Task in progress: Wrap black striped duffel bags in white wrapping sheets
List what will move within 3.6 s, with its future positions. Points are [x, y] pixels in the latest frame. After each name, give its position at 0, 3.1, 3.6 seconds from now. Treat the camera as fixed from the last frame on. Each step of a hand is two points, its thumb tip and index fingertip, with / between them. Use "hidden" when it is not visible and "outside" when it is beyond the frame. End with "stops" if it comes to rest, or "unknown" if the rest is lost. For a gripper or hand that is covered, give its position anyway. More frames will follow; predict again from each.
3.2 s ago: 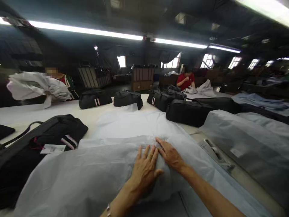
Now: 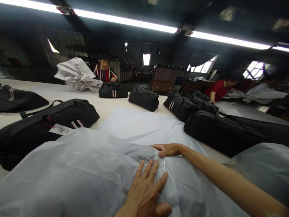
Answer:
duffel bag wrapped in white sheet: [104, 178] hidden [123, 197]

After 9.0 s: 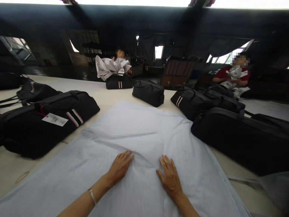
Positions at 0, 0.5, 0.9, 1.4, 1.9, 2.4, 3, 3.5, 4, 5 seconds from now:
white wrapping sheet: [115, 160] [126, 151] [129, 145] [131, 142] [128, 143] [75, 212] stops
white wrapping sheet: [192, 169] [192, 169] [192, 169] [192, 169] [192, 169] [192, 169] [192, 169] [192, 169] outside outside
left hand: [126, 164]/[133, 159] [136, 117]/[136, 111] [137, 108]/[135, 103] [134, 109]/[130, 105] [140, 120]/[139, 114] [138, 194]/[140, 170] outside outside unknown
right hand: [158, 171]/[159, 160] [158, 172]/[158, 158] [159, 173]/[158, 158] [159, 174]/[158, 159] [159, 174]/[158, 159] [168, 182]/[170, 166] outside outside outside unknown

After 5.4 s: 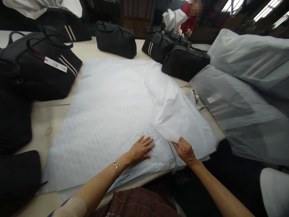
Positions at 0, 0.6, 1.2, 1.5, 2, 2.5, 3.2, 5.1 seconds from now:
white wrapping sheet: [174, 112] [179, 117] [177, 116] [178, 115] [174, 116] [176, 117] [177, 114] [177, 114]
left hand: [152, 157]/[155, 146] [148, 154]/[153, 147] [151, 152]/[153, 146] [163, 150]/[160, 154] [171, 154]/[169, 156] [165, 164]/[167, 158] [160, 156]/[164, 153] [160, 165]/[159, 152]
right hand: [173, 142]/[171, 137] [169, 156]/[161, 153] [170, 160]/[162, 158] [171, 155]/[167, 154] [189, 142]/[187, 143] [168, 158]/[166, 158] [169, 165]/[164, 158] [199, 115]/[200, 118]

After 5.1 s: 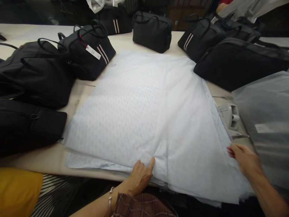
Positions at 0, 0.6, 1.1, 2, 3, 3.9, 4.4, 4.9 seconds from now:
white wrapping sheet: [192, 127] [192, 127] [192, 127] [192, 127] [186, 103] [184, 105] stops
right hand: [225, 141]/[226, 146] [156, 155]/[155, 152] [152, 154]/[155, 150] [160, 123]/[160, 116] [155, 125]/[157, 114] [247, 125]/[245, 130] unknown

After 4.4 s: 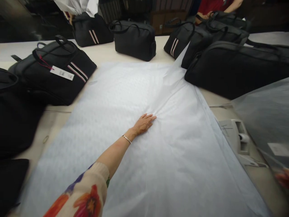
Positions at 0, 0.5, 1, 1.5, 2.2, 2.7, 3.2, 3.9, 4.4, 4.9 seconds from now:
white wrapping sheet: [185, 139] [185, 139] [185, 139] [185, 139] [179, 100] [176, 101] [169, 98] [170, 95] stops
left hand: [152, 124]/[156, 118] [152, 124]/[157, 118] [152, 124]/[157, 118] [151, 123]/[156, 117] [159, 73]/[159, 76] [171, 68]/[165, 69] [157, 67]/[156, 70] [154, 70]/[150, 72] [156, 69]/[152, 71] [146, 87]/[145, 81]

